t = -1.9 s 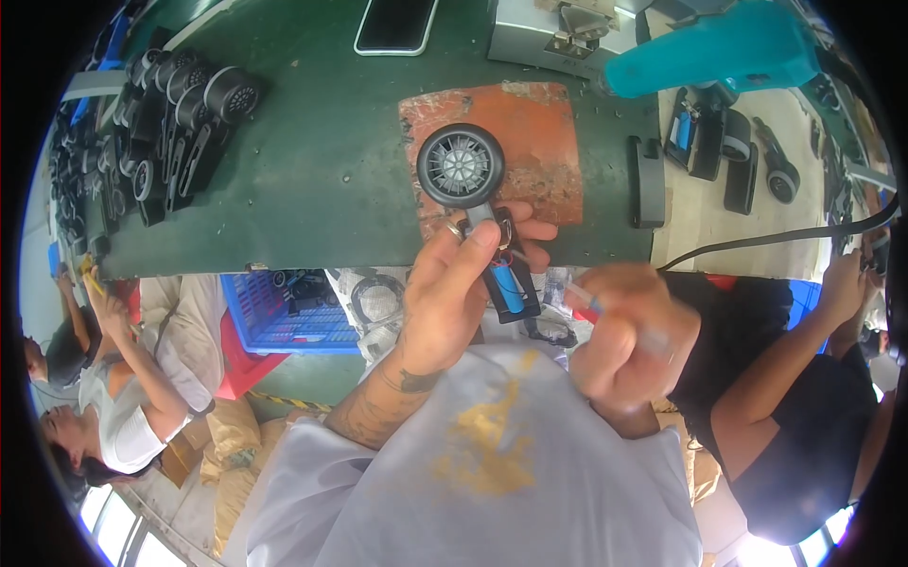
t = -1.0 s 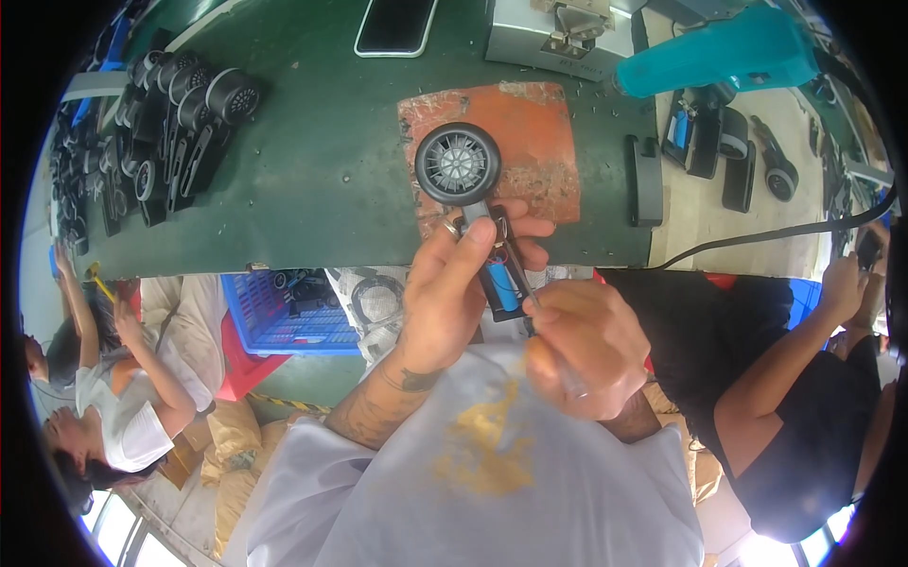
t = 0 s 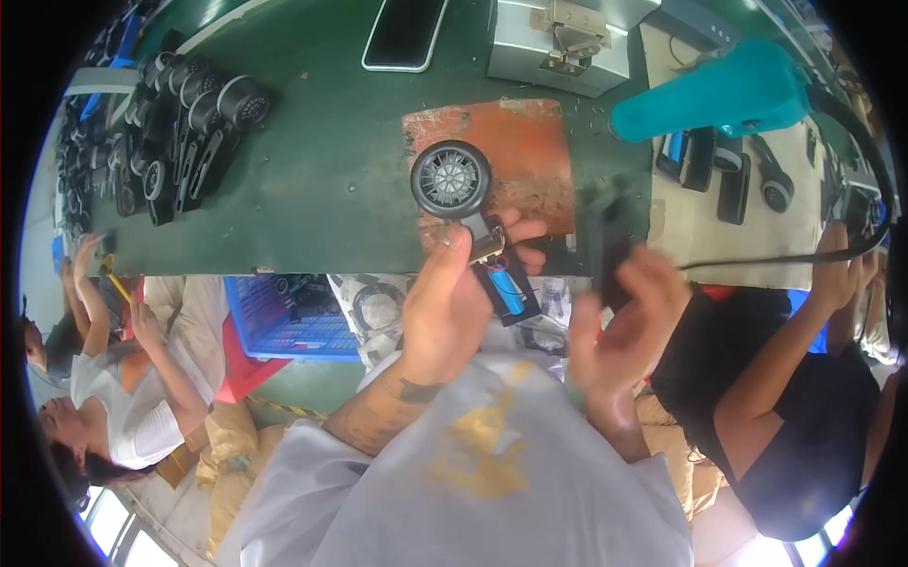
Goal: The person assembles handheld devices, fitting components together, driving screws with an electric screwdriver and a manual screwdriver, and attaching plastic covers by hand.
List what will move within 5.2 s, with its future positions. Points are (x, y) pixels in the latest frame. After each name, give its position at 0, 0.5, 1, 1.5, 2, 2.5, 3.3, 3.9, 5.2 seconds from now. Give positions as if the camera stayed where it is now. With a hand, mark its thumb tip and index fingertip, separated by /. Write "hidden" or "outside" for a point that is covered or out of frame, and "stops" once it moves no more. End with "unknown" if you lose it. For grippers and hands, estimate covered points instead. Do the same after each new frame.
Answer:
black handheld fan: (475, 227) (472, 230) (467, 240) (462, 237) (467, 236) (471, 233) (438, 233) (435, 220) (564, 178)
black plastic handle cover: (613, 252) (556, 276) (507, 315) (497, 302) (510, 290) (507, 277) (493, 296) (505, 279) hidden
teal electric screwdriver: (712, 95) (712, 95) (712, 95) (712, 95) (712, 95) (712, 95) (712, 95) (712, 95) (774, 190)
left hand: (453, 227)/(510, 211) (452, 229)/(507, 214) (467, 247)/(507, 213) (463, 247)/(503, 214) (426, 232)/(505, 209) (417, 235)/(508, 210) (439, 255)/(467, 209) (459, 241)/(470, 192) (555, 198)/(550, 158)
right hand: (583, 287)/(623, 261) (545, 325)/(576, 278) (517, 348)/(522, 291) (504, 343)/(521, 297) (507, 327)/(530, 298) (509, 312)/(517, 287) (472, 346)/(513, 311) (479, 315)/(501, 289) (811, 226)/(708, 111)

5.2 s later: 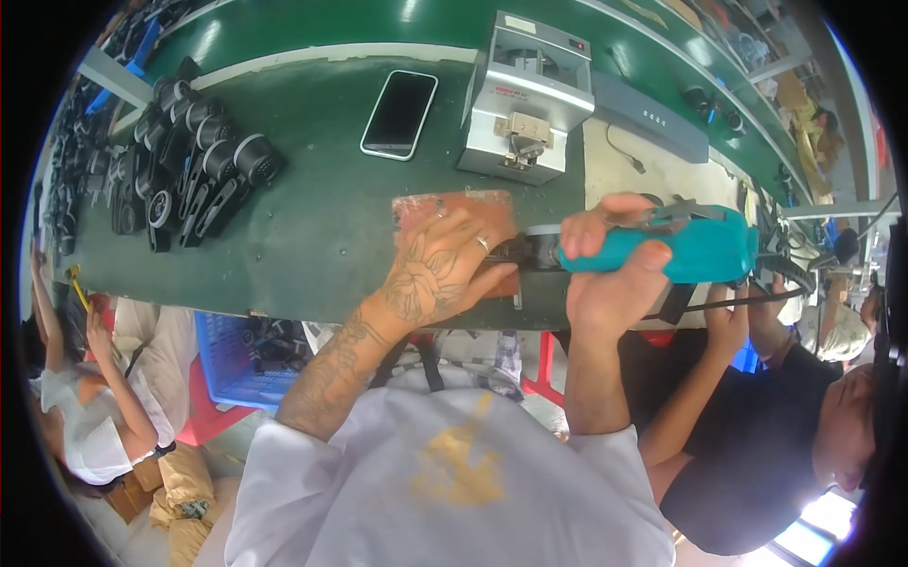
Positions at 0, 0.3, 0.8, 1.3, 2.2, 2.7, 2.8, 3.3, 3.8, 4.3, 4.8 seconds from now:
black handheld fan: (514, 251) (505, 254) (507, 251) (506, 249) (500, 227) (499, 227) (498, 227) (501, 227) (502, 226) stops
teal electric screwdriver: (655, 247) (631, 226) (628, 222) (628, 220) (613, 105) (621, 154) (613, 155) (604, 159) (613, 109) (631, 185) (613, 187)
left hand: (506, 267)/(504, 236) (510, 266)/(505, 240) (505, 267)/(493, 246) (505, 263)/(499, 239) (501, 241)/(509, 204) (501, 243)/(504, 205) (501, 243)/(504, 205) (501, 242)/(503, 204) (491, 227)/(506, 205) (487, 227)/(504, 204) (494, 230)/(502, 203)
right hand: (678, 264)/(613, 199) (630, 238)/(575, 178) (628, 228)/(568, 176) (627, 228)/(567, 176) (577, 87)/(556, 87) (598, 139)/(559, 131) (589, 142)/(556, 134) (573, 147)/(548, 152) (581, 86)/(559, 90) (615, 174)/(569, 156) (584, 181)/(555, 183)

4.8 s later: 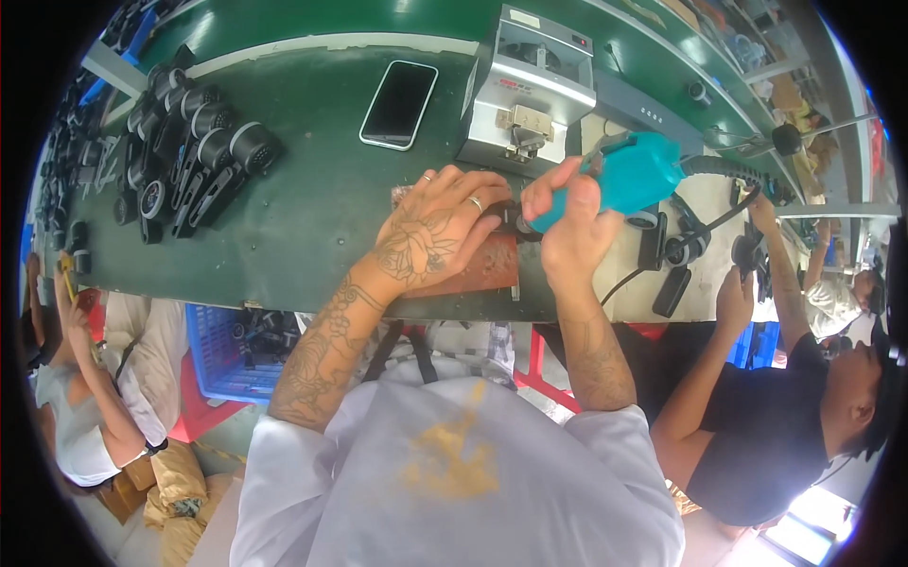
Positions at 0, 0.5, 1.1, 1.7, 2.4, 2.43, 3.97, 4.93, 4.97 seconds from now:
black handheld fan: (505, 217) (382, 175) (233, 177) stops
teal electric screwdriver: (610, 181) (646, 306) (618, 338) (631, 365) (661, 253) (657, 248) (599, 171) stops
black handheld fan: (646, 173) (646, 173) (646, 173) (635, 162) (517, 251) (517, 253) (484, 283) (471, 281) (471, 281)
black plastic handle cover: hidden hidden hidden hidden hidden hidden (555, 311) (541, 320) (539, 321)
left hand: (492, 223)/(500, 196) (355, 217)/(340, 187) (553, 168)/(548, 136) (634, 174)/(626, 153) (509, 267)/(497, 238) (508, 267)/(494, 238) (468, 283)/(504, 270) (461, 286)/(492, 268) (459, 285)/(491, 267)
right hand: (585, 175)/(554, 176) (673, 322)/(613, 270) (591, 361)/(569, 311) (622, 393)/(593, 335) (674, 289)/(610, 213) (668, 278)/(603, 203) (523, 322)/(565, 266) (508, 322)/(528, 276) (507, 322)/(527, 277)

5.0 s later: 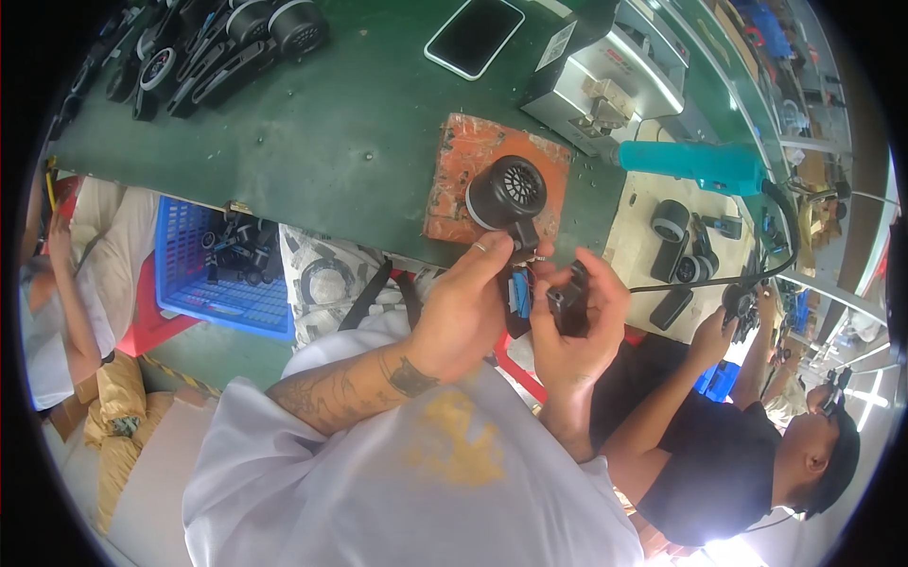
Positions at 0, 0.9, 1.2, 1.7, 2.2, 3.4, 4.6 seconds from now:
black handheld fan: (519, 238) (510, 228) (505, 227) (518, 235) (517, 231) (518, 233) (507, 213)
black plastic handle cover: (570, 301) (547, 291) (575, 288) (543, 280) (535, 293) (524, 273) (485, 270)
left hand: (503, 239)/(539, 230) (507, 239)/(536, 225) (520, 256)/(534, 224) (495, 231)/(528, 224) (501, 233)/(532, 227) (479, 226)/(527, 220) (470, 222)/(490, 184)
right hand: (533, 292)/(573, 251) (525, 279)/(548, 243) (540, 296)/(575, 242) (519, 276)/(565, 233) (515, 290)/(550, 247) (501, 269)/(538, 224) (480, 304)/(481, 301)

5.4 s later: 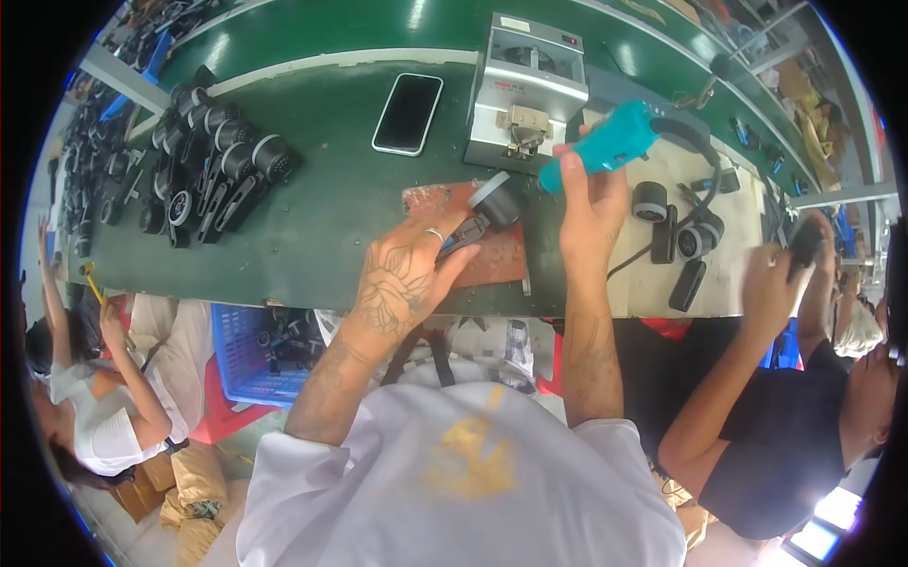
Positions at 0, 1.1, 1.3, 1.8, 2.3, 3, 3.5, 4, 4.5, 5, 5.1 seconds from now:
teal electric screwdriver: (602, 146) (616, 190) (624, 198) (619, 186) (621, 189) (609, 93) (614, 127) (598, 138) (617, 118) (598, 99) (623, 134)
black handheld fan: (468, 228) (509, 239) (510, 240) (513, 240) (512, 239) (506, 215) stops
left hand: (470, 251)/(461, 219) (512, 251)/(498, 230) (512, 249)/(496, 232) (513, 249)/(496, 232) (513, 248)/(510, 219) (509, 231)/(509, 195) (510, 229)/(510, 193) (511, 229)/(509, 195) (507, 222)/(509, 193) (492, 211)/(505, 190) (497, 215)/(511, 194)
right hand: (567, 156)/(587, 132) (615, 198)/(564, 154) (622, 207)/(569, 158) (606, 187)/(561, 157) (604, 192)/(562, 158) (584, 70)/(560, 74) (589, 110)/(558, 112) (568, 131)/(547, 137) (589, 95)/(558, 93) (573, 83)/(549, 92) (605, 115)/(568, 117)

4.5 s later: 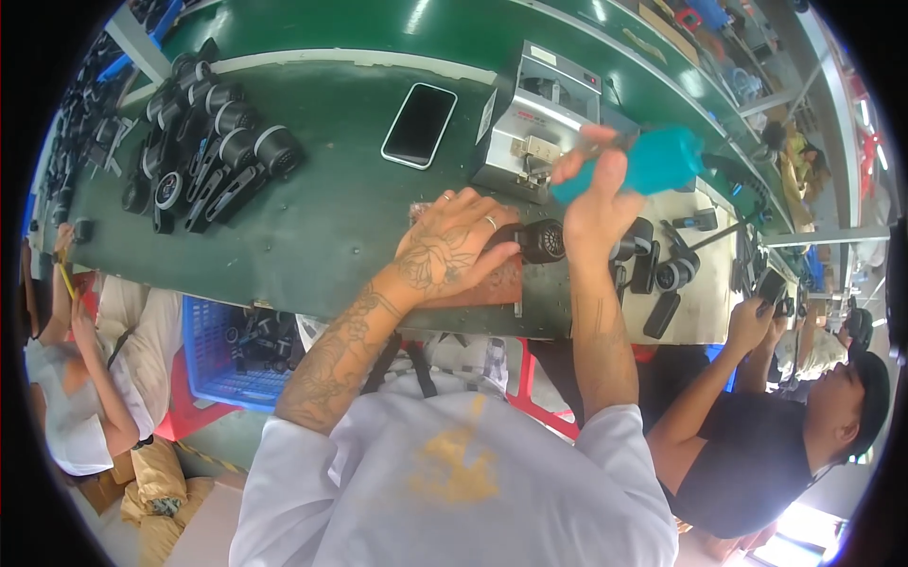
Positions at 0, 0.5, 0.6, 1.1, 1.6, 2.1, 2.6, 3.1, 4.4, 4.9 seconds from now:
small manual screwdriver with blue and clear handle: (516, 301) (516, 301) (516, 301) (516, 301) (516, 301) (516, 301) (516, 301) (558, 300) (539, 303) (534, 303)
teal electric screwdriver: (631, 166) (615, 145) (635, 182) (631, 218) (657, 259) (632, 251) (617, 183) stops
black handheld fan: (511, 238) (509, 236) (512, 239) (519, 240) (517, 227) (523, 221) (462, 205) (466, 209) (472, 215) (473, 215)
left hand: (509, 247)/(512, 219) (495, 235)/(509, 215) (500, 239)/(514, 220) (507, 247)/(518, 226) (505, 246)/(516, 215) (509, 239)/(517, 205) (446, 228)/(462, 195) (467, 244)/(459, 194) (475, 249)/(462, 203) (477, 249)/(462, 202)
right hand: (612, 143)/(578, 133) (597, 128)/(569, 131) (624, 164)/(584, 157) (622, 209)/(581, 189) (659, 260)/(607, 220) (607, 245)/(586, 223) (512, 312)/(528, 287) (568, 330)/(571, 302) (531, 322)/(553, 308) (523, 325)/(549, 310)

